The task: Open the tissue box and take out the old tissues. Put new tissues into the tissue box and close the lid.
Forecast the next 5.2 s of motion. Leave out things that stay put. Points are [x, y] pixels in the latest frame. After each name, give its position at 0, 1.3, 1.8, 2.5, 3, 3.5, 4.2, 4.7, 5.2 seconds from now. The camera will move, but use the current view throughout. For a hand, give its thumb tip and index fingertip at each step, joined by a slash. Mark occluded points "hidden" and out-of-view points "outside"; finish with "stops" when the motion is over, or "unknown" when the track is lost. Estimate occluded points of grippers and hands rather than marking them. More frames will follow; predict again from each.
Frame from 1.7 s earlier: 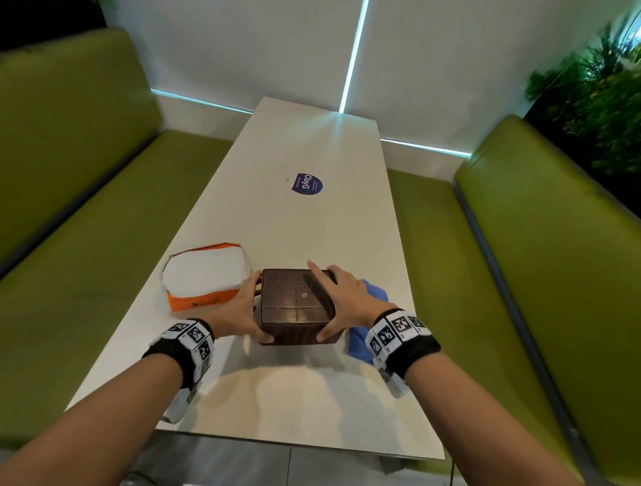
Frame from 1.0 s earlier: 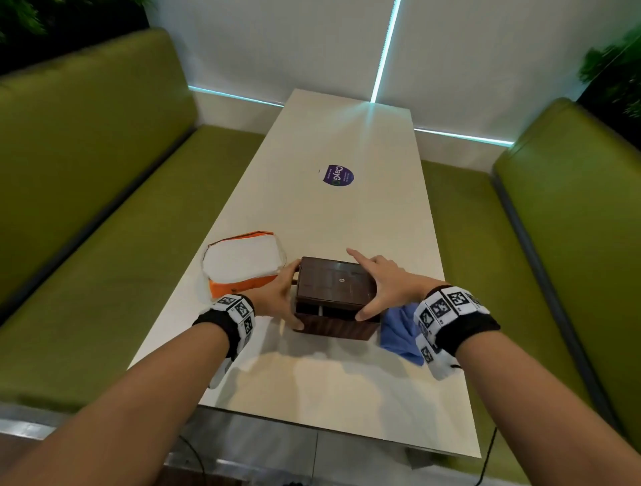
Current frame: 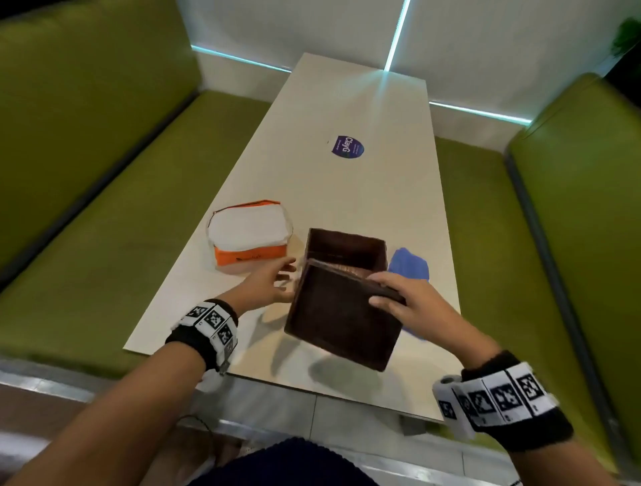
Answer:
dark brown tissue box lid: [344, 315] [323, 363] stops
stack of white tissues: [249, 226] [244, 231] [241, 244] [235, 240] [234, 236] [225, 228] [270, 192] [346, 250] [348, 256]
orange tissue wrapper: [250, 246] [240, 245] [239, 259] stops
left hand: [305, 297]/[298, 261] [244, 262]/[247, 261] [229, 240]/[242, 225] [235, 250]/[241, 229] [225, 257]/[237, 224] [234, 236]/[230, 205] [269, 176]/[252, 157] [326, 236]/[325, 225] [329, 265]/[326, 252]
right hand: [369, 297]/[360, 282] [269, 256]/[263, 250] [250, 258]/[256, 225] [244, 264]/[257, 235] [243, 251]/[256, 222] [254, 230]/[270, 210] [310, 183]/[303, 188] [368, 247]/[380, 242] [355, 269]/[369, 253]

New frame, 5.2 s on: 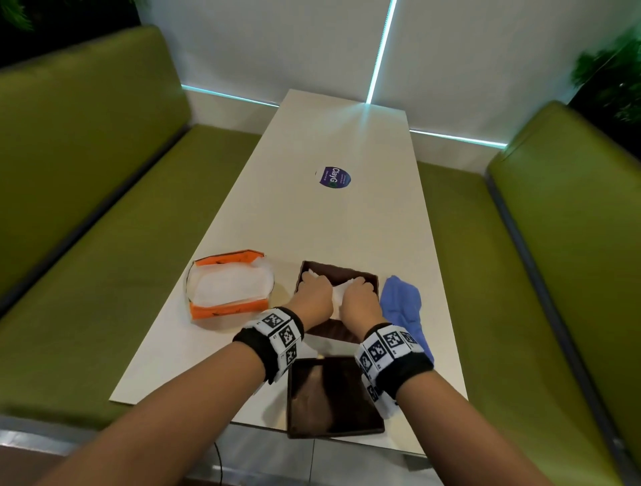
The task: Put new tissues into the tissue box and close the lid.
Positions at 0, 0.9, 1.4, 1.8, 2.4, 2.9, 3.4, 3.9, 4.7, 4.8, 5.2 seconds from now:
stack of white tissues: [339, 295] [323, 302] stops
stack of white tissues: [230, 284] [238, 274] [225, 301] [220, 304] [222, 300] [225, 283] [221, 250] [260, 249] [334, 255] [334, 257] [335, 260]
orange tissue wrapper: [229, 291] [229, 279] [225, 300] [221, 303] [218, 324] [220, 305] stops
left hand: [321, 299]/[318, 285] [215, 273]/[227, 260] [231, 297]/[236, 295] [228, 314]/[233, 302] [225, 322]/[238, 301] [226, 304]/[230, 278] [223, 263]/[221, 224] [252, 223]/[234, 205] [298, 242]/[290, 237] [298, 240]/[286, 235] [295, 243]/[294, 249]
right hand: [347, 301]/[360, 285] [233, 300]/[233, 293] [244, 302]/[243, 292] [233, 305]/[236, 283] [229, 321]/[240, 306] [245, 291]/[257, 270] [248, 263]/[262, 240] [309, 221]/[309, 224] [361, 253]/[354, 236] [366, 252]/[356, 238] [369, 250]/[361, 241]

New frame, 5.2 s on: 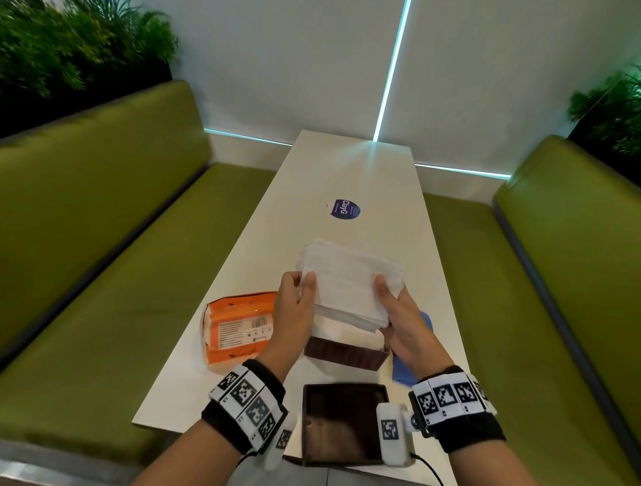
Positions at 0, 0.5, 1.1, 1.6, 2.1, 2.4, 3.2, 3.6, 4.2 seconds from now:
stack of white tissues: [349, 284] [347, 290] [355, 304] [354, 312] [349, 316] stops
left hand: [311, 270]/[309, 275] [311, 273]/[312, 285] [321, 285]/[317, 296] [329, 306]/[322, 291] [330, 320]/[332, 306] [323, 327]/[327, 316] [324, 325]/[338, 311] [322, 317]/[340, 305] [317, 318]/[332, 311]
right hand: [379, 276]/[372, 268] [375, 281]/[366, 277] [384, 288]/[381, 287] [376, 299]/[383, 293] [367, 315]/[371, 308] [365, 316]/[373, 302] [366, 332]/[358, 313] [370, 332]/[364, 316] [372, 324]/[366, 325]

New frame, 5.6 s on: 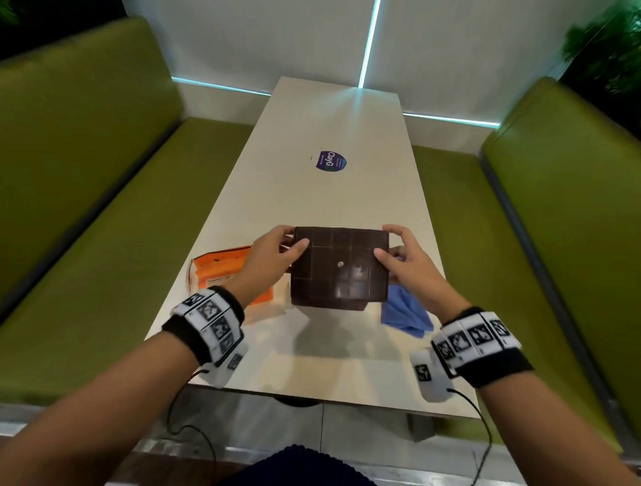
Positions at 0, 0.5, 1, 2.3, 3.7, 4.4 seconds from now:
brown woven tissue box: [335, 303] [337, 286] [339, 278] [331, 281] [347, 276] [323, 265]
stack of white tissues: hidden hidden hidden hidden [353, 257] [331, 255]
left hand: [306, 241]/[303, 234] [313, 245]/[298, 231] [316, 241]/[298, 228] [316, 245]/[312, 258] [325, 323]/[337, 259] [305, 238]/[306, 245]
right hand: [377, 251]/[379, 232] [363, 249]/[373, 237] [355, 244]/[367, 236] [350, 254]/[350, 258] [383, 262]/[363, 280] [362, 257]/[355, 249]

